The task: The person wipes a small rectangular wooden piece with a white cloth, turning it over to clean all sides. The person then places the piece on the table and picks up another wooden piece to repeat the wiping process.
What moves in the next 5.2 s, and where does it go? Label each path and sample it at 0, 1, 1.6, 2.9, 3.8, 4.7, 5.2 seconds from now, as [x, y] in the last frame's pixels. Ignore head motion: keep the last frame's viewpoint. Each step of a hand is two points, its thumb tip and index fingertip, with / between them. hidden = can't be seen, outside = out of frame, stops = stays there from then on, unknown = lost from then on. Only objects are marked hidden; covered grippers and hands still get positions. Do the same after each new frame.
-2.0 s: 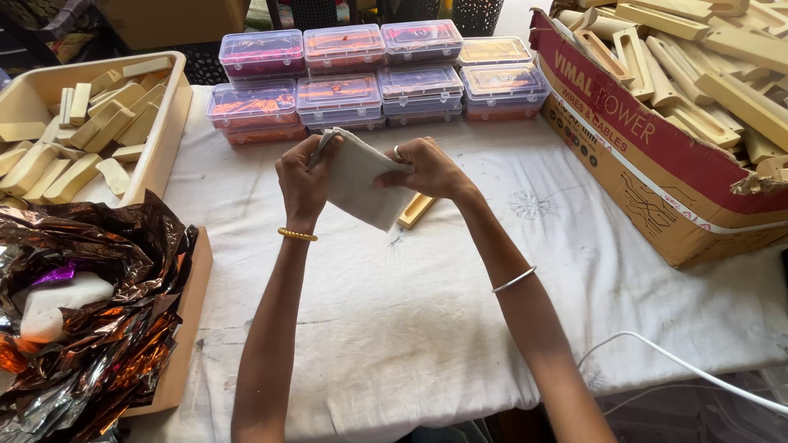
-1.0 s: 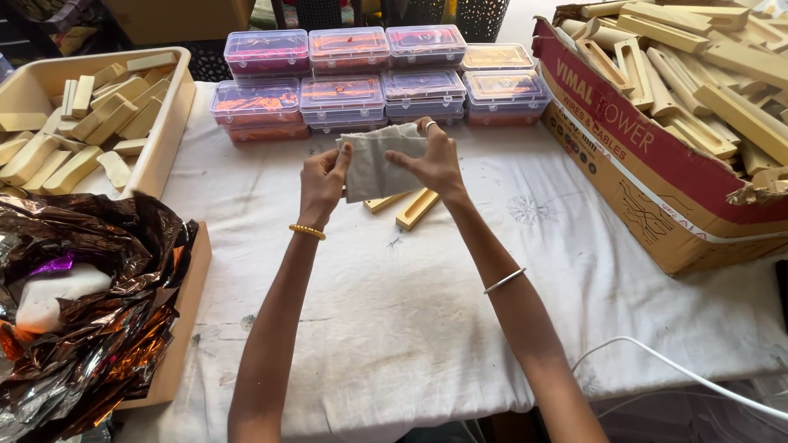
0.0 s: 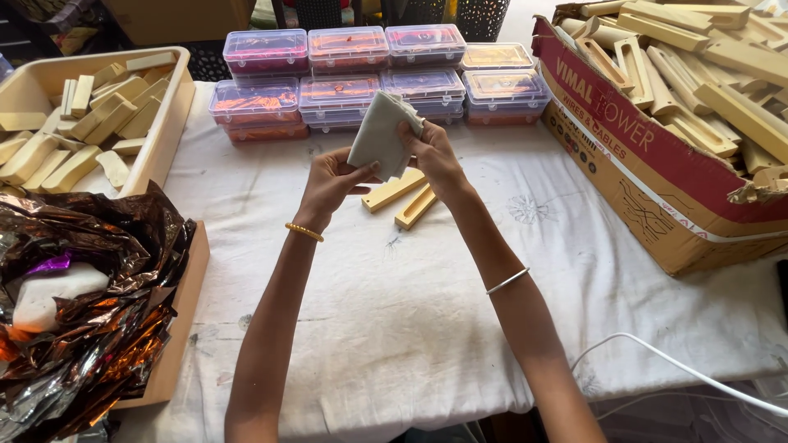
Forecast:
white folded cloth: [384, 135] [388, 151] [376, 176] [356, 195] [377, 193] [361, 186] [408, 176]
left hand: [377, 166]/[375, 154] [372, 162]/[370, 154] [377, 169]/[373, 155] [350, 210]/[347, 190] [357, 213]/[355, 192] [368, 211]/[352, 186] [366, 207]/[346, 180]
right hand: [402, 123]/[390, 127] [397, 129]/[395, 120] [368, 187]/[365, 126] [370, 199]/[369, 192] [378, 187]/[385, 187] [369, 190]/[364, 190] [421, 177]/[417, 173]

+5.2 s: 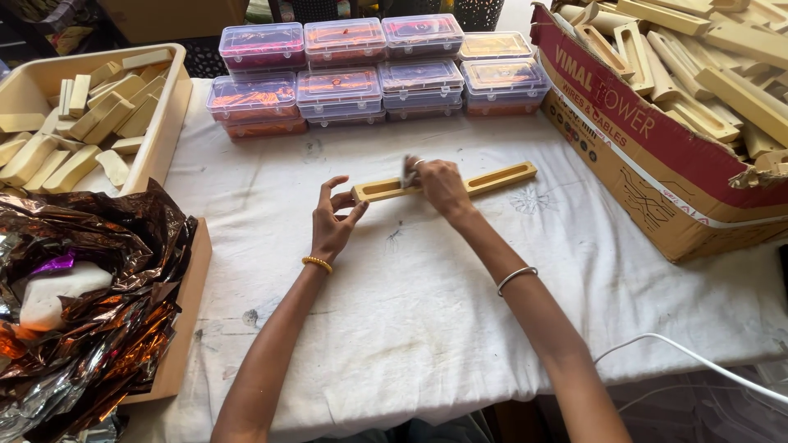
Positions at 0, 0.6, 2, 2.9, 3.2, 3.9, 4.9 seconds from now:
white folded cloth: [409, 172] [403, 186] [362, 200] [355, 203] [403, 183] [384, 189] [417, 175]
right hand: [422, 172]/[418, 168] [404, 191]/[392, 175] [372, 203]/[358, 194] [367, 211]/[363, 203] [407, 186]/[399, 178] [402, 188]/[381, 186] [423, 179]/[419, 174]

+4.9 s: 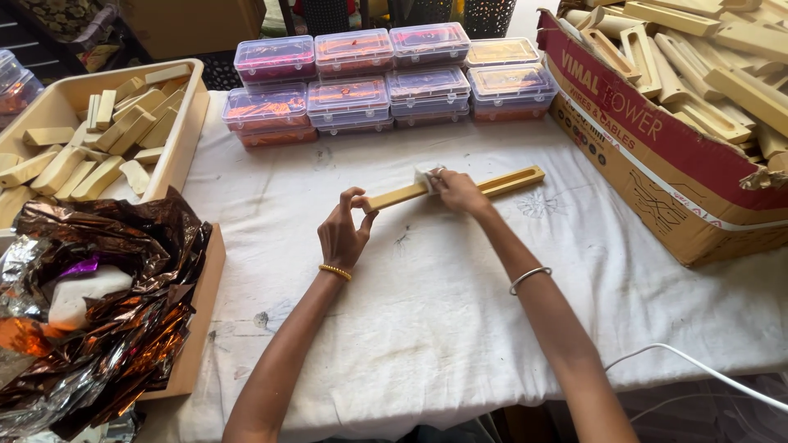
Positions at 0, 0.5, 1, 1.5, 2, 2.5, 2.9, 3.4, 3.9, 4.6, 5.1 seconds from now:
white folded cloth: [427, 180] [384, 199] [375, 207] [427, 183] [398, 214] [412, 194] [394, 204] [373, 206] [418, 179] [405, 181] [420, 157]
left hand: [376, 209]/[359, 190] [376, 211]/[366, 197] [384, 211]/[376, 188] [376, 212]/[381, 189] [390, 215]/[386, 192] [377, 210]/[386, 198] [376, 214]/[383, 189] [380, 207]/[358, 177] [377, 210]/[354, 181] [374, 214]/[362, 193] [374, 203]/[366, 190]
right hand: [433, 183]/[429, 178] [392, 199]/[389, 197] [373, 213]/[380, 220] [426, 183]/[428, 188] [393, 220]/[379, 206] [423, 203]/[414, 196] [409, 211]/[394, 203] [400, 212]/[378, 197] [435, 192]/[419, 181] [429, 191]/[410, 180] [424, 169]/[421, 154]

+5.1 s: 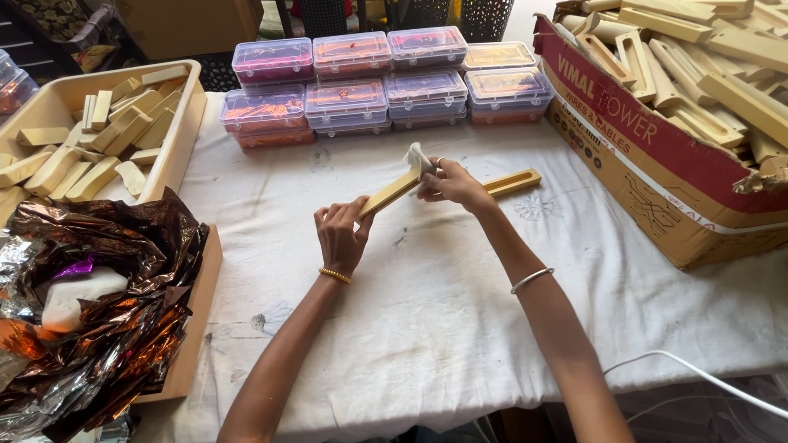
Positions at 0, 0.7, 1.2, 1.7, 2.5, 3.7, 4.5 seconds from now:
white folded cloth: [419, 164] [407, 131] [404, 125] [419, 139] [422, 139] [411, 170] [412, 194]
grooved wooden piece: [390, 193] [386, 186] [382, 180] [391, 183] [406, 177] [401, 177] [404, 197]
left hand: [373, 209]/[365, 196] [373, 208]/[364, 196] [372, 206]/[361, 190] [382, 211]/[368, 192] [403, 230]/[395, 192] [408, 232]/[393, 191] [390, 232]/[386, 202]
right hand: [422, 175]/[420, 160] [416, 153]/[408, 136] [415, 141]/[411, 117] [425, 138]/[422, 125] [421, 161]/[428, 138] [407, 183]/[415, 152] [411, 201]/[433, 173]

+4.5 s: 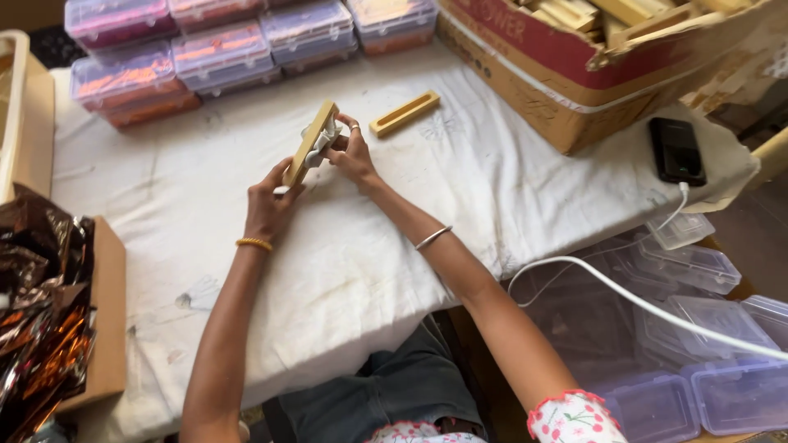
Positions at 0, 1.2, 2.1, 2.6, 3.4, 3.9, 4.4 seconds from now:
white folded cloth: [321, 141] [307, 139] [318, 132] [324, 125] [313, 145] [320, 160] [334, 155]
grooved wooden piece: [310, 145] [297, 136] [300, 143] [300, 142] [307, 137] [319, 141] [327, 146]
left hand: [304, 185]/[291, 155] [288, 185]/[277, 154] [290, 188]/[280, 157] [290, 188]/[282, 159] [281, 148]/[264, 124] [311, 25]/outside [316, 24]/[323, 6]
right hand: [321, 149]/[338, 116] [309, 148]/[309, 133] [313, 148]/[311, 135] [317, 138]/[314, 131] [309, 152]/[312, 141] [321, 169]/[326, 162] [329, 168]/[338, 162]

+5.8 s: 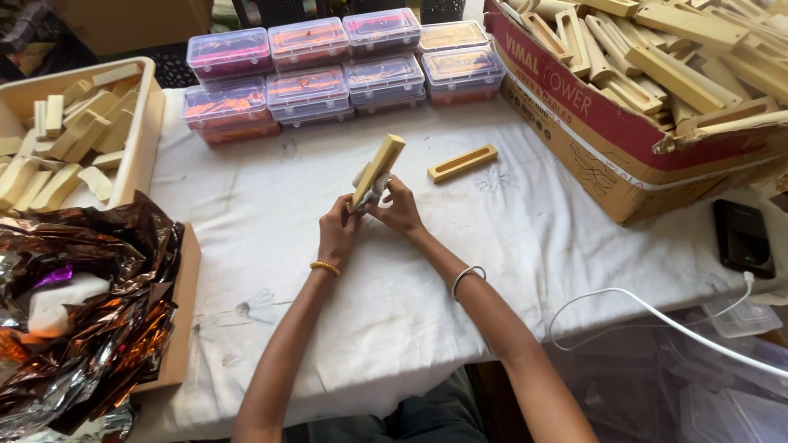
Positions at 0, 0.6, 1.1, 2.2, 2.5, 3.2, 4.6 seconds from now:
white folded cloth: [373, 191] [371, 219] [386, 203] [403, 196] [381, 212] [378, 214] [383, 208]
grooved wooden piece: [377, 172] [374, 198] [381, 201] [385, 205] [378, 199] stops
left hand: [357, 210]/[356, 195] [359, 233]/[355, 219] [366, 235]/[363, 220] [364, 238]/[363, 222] [362, 231]/[359, 216] [363, 239]/[359, 221] [369, 242]/[361, 221]
right hand: [365, 203]/[373, 182] [369, 229]/[377, 212] [378, 212]/[383, 208] [387, 209]/[387, 203] [384, 214]/[386, 206] [370, 229]/[377, 209] [376, 223]/[385, 211]

